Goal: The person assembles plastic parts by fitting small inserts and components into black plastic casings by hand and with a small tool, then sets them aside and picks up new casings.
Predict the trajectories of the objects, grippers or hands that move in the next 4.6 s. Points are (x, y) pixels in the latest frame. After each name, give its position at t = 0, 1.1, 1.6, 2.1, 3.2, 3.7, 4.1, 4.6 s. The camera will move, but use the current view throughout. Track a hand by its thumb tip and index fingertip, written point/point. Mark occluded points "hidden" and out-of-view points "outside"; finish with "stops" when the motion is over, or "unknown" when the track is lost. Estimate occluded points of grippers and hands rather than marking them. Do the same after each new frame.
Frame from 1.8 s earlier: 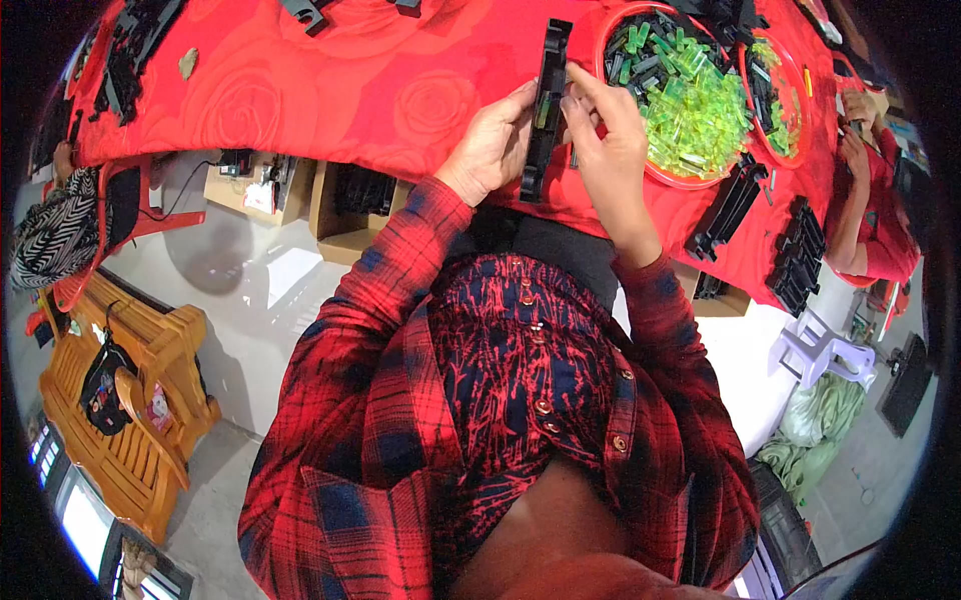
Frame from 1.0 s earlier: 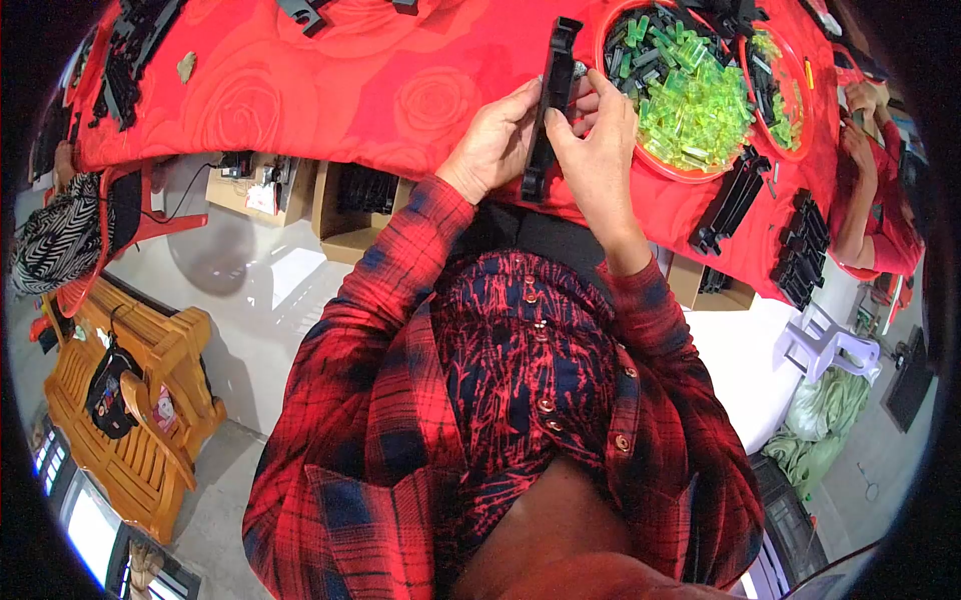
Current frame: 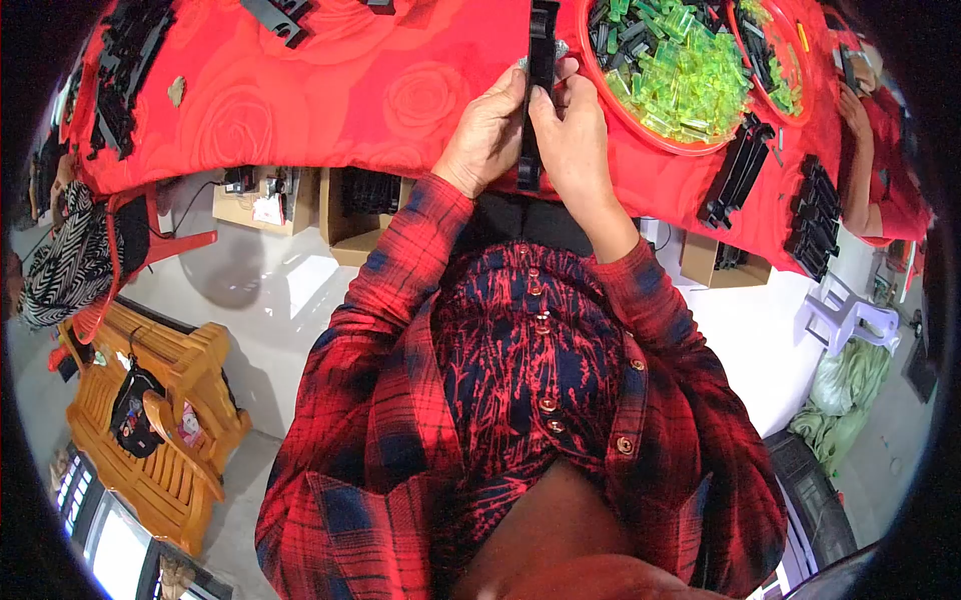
long black plastic casing: (538, 90) (549, 86) (525, 108) (522, 151) (530, 158) (541, 161) (524, 157) (519, 153)
small yellow-green vial: hidden hidden (523, 109) (523, 145) hidden hidden hidden hidden
left hand: (518, 66)/(554, 53) (527, 77)/(566, 70) (497, 67)/(554, 86) (508, 109)/(542, 130) (520, 175)/(498, 183) (539, 186)/(534, 191) (498, 143)/(525, 152) (499, 145)/(512, 152)
right hand: (535, 92)/(560, 75) (548, 91)/(563, 94) (540, 125)/(548, 114) (553, 98)/(566, 81) (555, 129)/(562, 109) (557, 122)/(554, 115) (524, 152)/(539, 123) (516, 144)/(522, 145)

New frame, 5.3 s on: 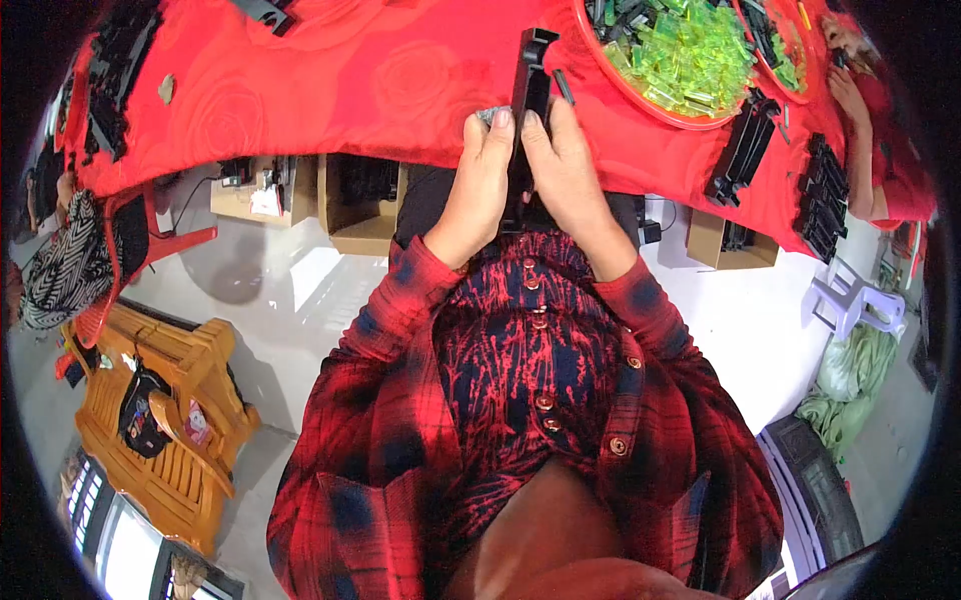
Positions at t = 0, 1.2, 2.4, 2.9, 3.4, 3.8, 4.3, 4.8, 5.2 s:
long black plastic casing: (522, 130) (521, 116) (525, 112) (522, 104) (528, 118) (524, 124) stops
left hand: (491, 116)/(511, 118) (512, 127)/(505, 134) (519, 132)/(494, 121) (511, 135)/(494, 123) (497, 107)/(526, 120) (500, 109)/(526, 120) stops
right hand: (523, 116)/(523, 112) (515, 126)/(519, 96) (533, 118)/(541, 106) (528, 117)/(535, 102) (552, 91)/(555, 82) (545, 96)/(545, 91) (535, 101)/(539, 105) (537, 108)/(541, 112) (536, 110)/(539, 102)

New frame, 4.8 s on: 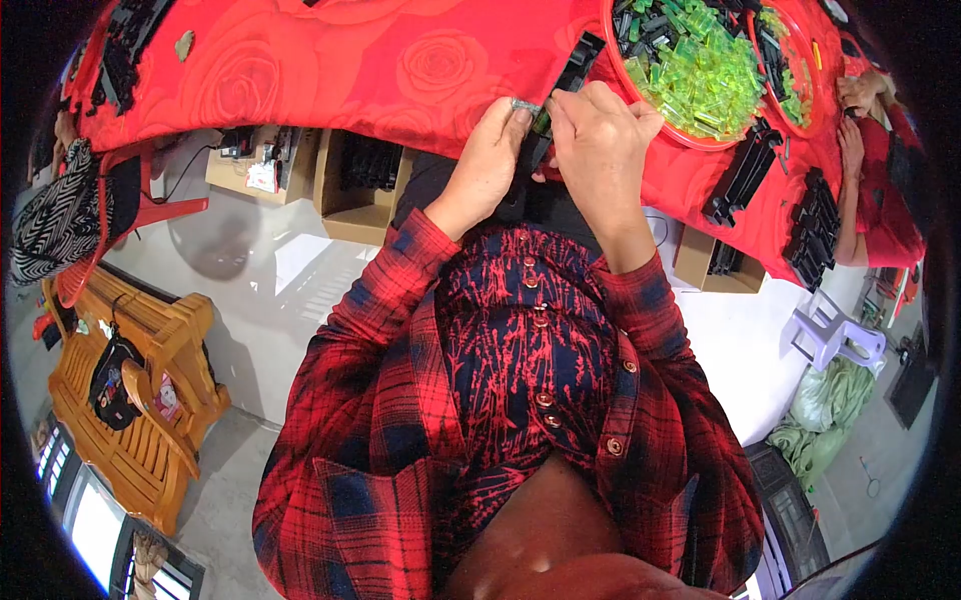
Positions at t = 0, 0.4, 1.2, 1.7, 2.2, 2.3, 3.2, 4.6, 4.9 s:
long black plastic casing: (539, 127) (539, 126) (553, 126) (550, 122) (553, 124) (555, 124) (559, 119) (571, 60) (563, 64)
left hand: (528, 107)/(545, 118) (524, 110)/(536, 121) (538, 155)/(561, 126) (542, 150)/(547, 121) (537, 150)/(540, 132) (546, 154)/(550, 140) (551, 152)/(549, 140) (569, 78)/(566, 66) (568, 67)/(560, 65)
right hand: (560, 108)/(563, 112) (559, 110)/(562, 103) (579, 86)/(580, 80) (548, 121)/(554, 109) (542, 124)/(547, 113) (548, 120)/(550, 115) (560, 116)/(557, 103) (575, 42)/(573, 49) (597, 28)/(581, 46)

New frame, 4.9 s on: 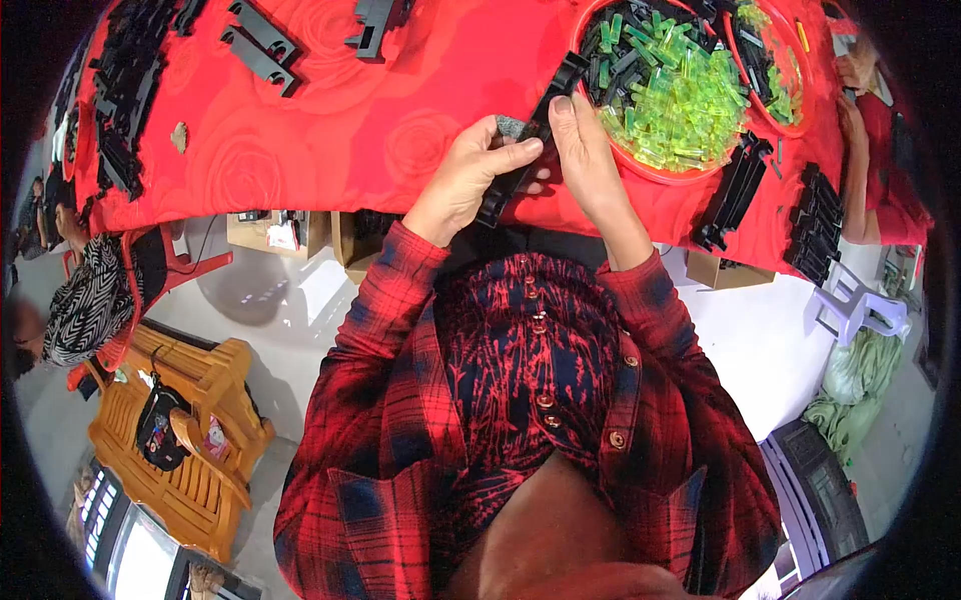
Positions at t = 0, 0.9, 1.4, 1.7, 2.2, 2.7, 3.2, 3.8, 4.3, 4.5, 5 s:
long black plastic casing: (532, 139) (524, 140) (523, 142) (527, 103) (487, 118) (500, 136) (505, 140) (505, 141) (506, 152) (510, 157) (511, 161)
small yellow-green vial: hidden hidden (487, 180) (549, 193) (549, 193) (549, 193) (619, 193) hidden hidden hidden hidden
small yellow-green vial: hidden hidden hidden hidden hidden hidden hidden hidden (708, 35) (642, 90) (522, 152)
left hand: (536, 145)/(530, 138) (536, 142)/(524, 137) (535, 143)/(526, 141) (538, 89)/(548, 102) (498, 104)/(497, 108) (507, 134)/(501, 130) (507, 146)/(502, 139) (505, 151)/(501, 142) (502, 153)/(501, 150) (486, 148)/(507, 155) (485, 146)/(514, 148)
right hand: (559, 98)/(549, 113) (540, 101)/(538, 113) (541, 97)/(541, 114) (565, 99)/(554, 92) (639, 197)/(642, 182) (618, 206)/(628, 180) (629, 210)/(627, 196) (691, 49)/(697, 39) (699, 48)/(701, 43) (650, 84)/(647, 73) (531, 135)/(538, 132)

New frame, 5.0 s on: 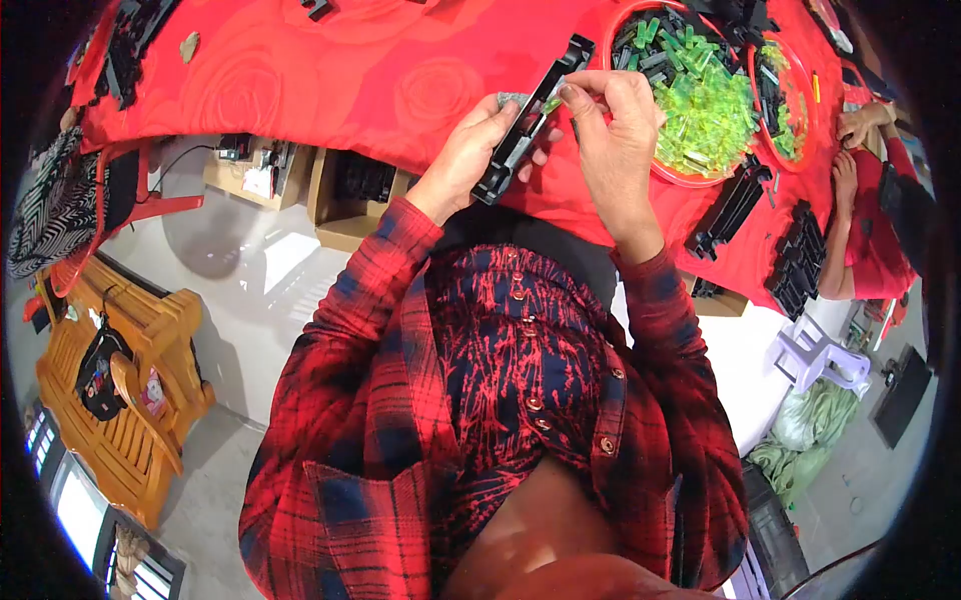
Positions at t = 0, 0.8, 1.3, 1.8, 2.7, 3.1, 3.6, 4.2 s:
long black plastic casing: (532, 120) (532, 123) (532, 125) (537, 121) (553, 121) (555, 143) (535, 135) (542, 138)
small yellow-green vial: (551, 105) (531, 120) (530, 124) (534, 118) (545, 133) (550, 140) hidden hidden
left hand: (509, 98)/(536, 109) (515, 105)/(535, 114) (518, 112)/(534, 114) (516, 105)/(540, 118) (551, 125)/(544, 136) (536, 115)/(573, 137) (515, 103)/(549, 101) (523, 118)/(547, 108)
right hand: (563, 91)/(572, 89) (542, 103)/(549, 102) (547, 112)/(548, 112) (578, 94)/(616, 75) (569, 111)/(580, 97) (576, 105)/(570, 98) (532, 127)/(539, 124) (536, 136)/(546, 143)

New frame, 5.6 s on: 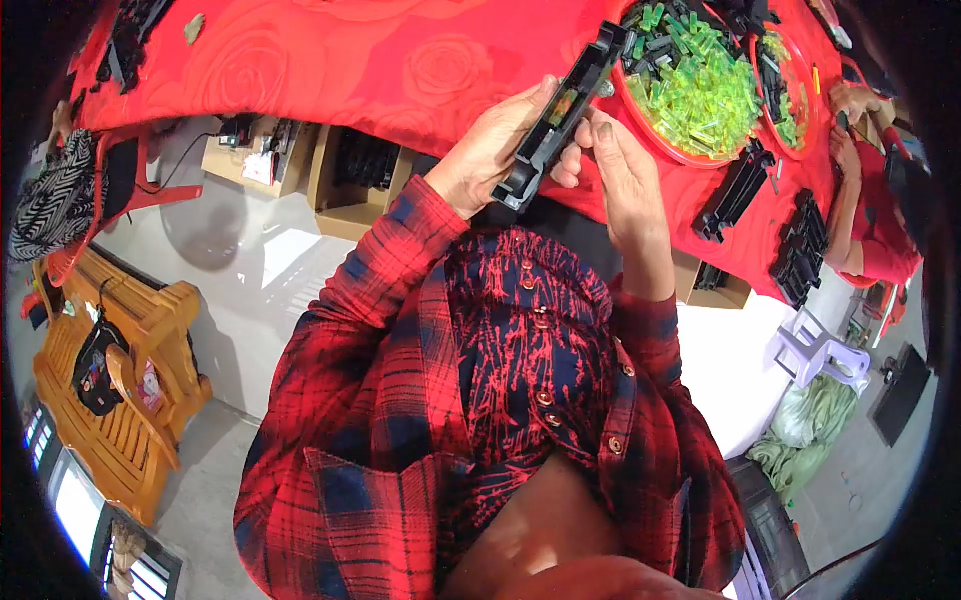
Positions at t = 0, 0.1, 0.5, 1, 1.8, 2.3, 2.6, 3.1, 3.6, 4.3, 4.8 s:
long black plastic casing: (562, 115) (562, 115) (566, 115) (540, 126) (509, 118) (499, 149) (492, 162) (497, 186) (511, 198) (498, 195) (496, 192)
small yellow-green vial: (562, 108) (562, 107) (565, 110) (540, 111) (503, 112) (497, 141) hidden hidden hidden hidden hidden
small flat black plastic strip: hidden hidden hidden (589, 112) (589, 112) (591, 115) (581, 156) (561, 219) (550, 234) (538, 230) (536, 229)
left hand: (535, 75)/(590, 108) (536, 73)/(590, 107) (537, 77)/(593, 98) (520, 100)/(551, 95) (478, 83)/(529, 100) (514, 157)/(526, 140) (523, 180)/(522, 155) (531, 209)/(527, 176) (542, 228)/(542, 186) (536, 222)/(529, 185) (535, 222)/(524, 177)
right hand: (600, 126)/(564, 114) (601, 126)/(566, 113) (605, 124)/(567, 108) (538, 134)/(547, 112) (601, 127)/(610, 116) (602, 130)/(607, 122) (595, 155)/(583, 160) (578, 214)/(560, 223) (558, 230)/(543, 248) (557, 232)/(533, 242) (575, 218)/(564, 205)

